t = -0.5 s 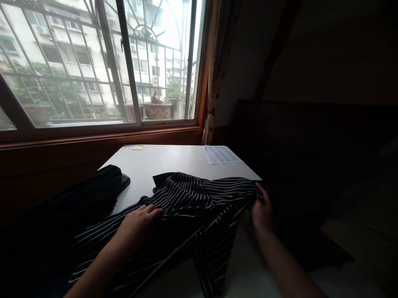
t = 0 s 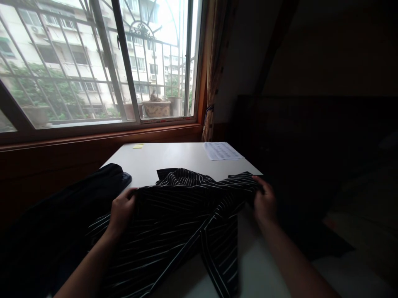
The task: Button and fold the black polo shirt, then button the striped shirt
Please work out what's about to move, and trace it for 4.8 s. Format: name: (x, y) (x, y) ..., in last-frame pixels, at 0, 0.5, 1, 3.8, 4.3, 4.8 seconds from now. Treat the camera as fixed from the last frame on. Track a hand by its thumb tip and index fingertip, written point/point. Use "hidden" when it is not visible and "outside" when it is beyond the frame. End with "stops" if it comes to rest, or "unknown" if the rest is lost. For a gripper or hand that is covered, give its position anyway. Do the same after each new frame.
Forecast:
black shirt with white stripes: (180, 222) (178, 223) (180, 216) (175, 215) (174, 216) (193, 214)
left hand: (139, 192)/(140, 190) (132, 191)/(133, 187) (205, 280)/(220, 260) (191, 286)/(203, 271) unknown

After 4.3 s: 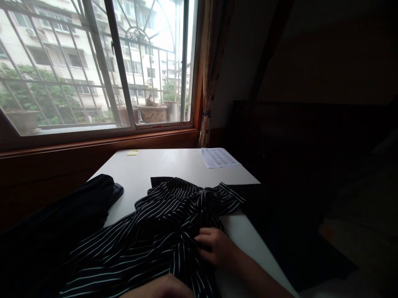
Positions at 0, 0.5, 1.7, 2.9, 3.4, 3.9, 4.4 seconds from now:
black shirt with white stripes: (167, 235) (188, 234) (177, 235) (196, 239) (179, 235) (177, 235) (180, 238)

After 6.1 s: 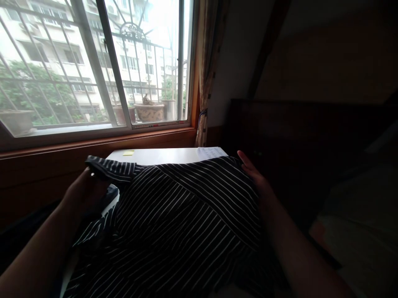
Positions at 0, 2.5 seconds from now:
black shirt with white stripes: (177, 225) (154, 208)
left hand: (100, 169)/(106, 163) (119, 224)/(122, 203)
right hand: (241, 164)/(239, 152) (206, 181)/(192, 174)

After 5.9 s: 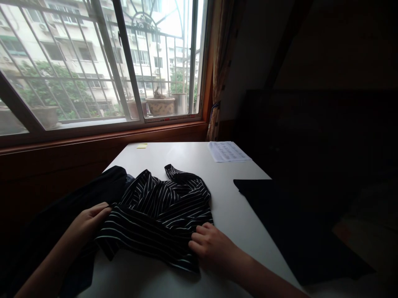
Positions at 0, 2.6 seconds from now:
black shirt with white stripes: (160, 217) (193, 225)
left hand: (118, 208)/(112, 221) (128, 206)/(129, 186)

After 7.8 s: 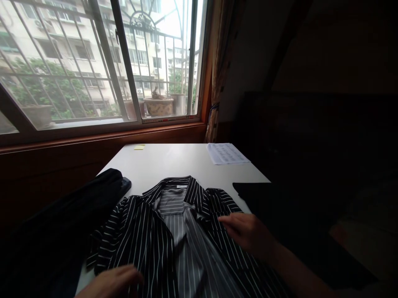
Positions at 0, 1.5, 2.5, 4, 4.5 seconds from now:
black shirt with white stripes: (179, 247) (184, 235) (180, 237) (178, 239) (178, 241)
left hand: (136, 273)/(146, 266) (167, 192)/(164, 189) (137, 184)/(140, 182) (132, 187)/(135, 186) (131, 184)/(136, 182)
right hand: (226, 226)/(217, 222) (216, 183)/(215, 180) (224, 178)/(225, 177) (218, 191)/(217, 190) (222, 196)/(219, 193)

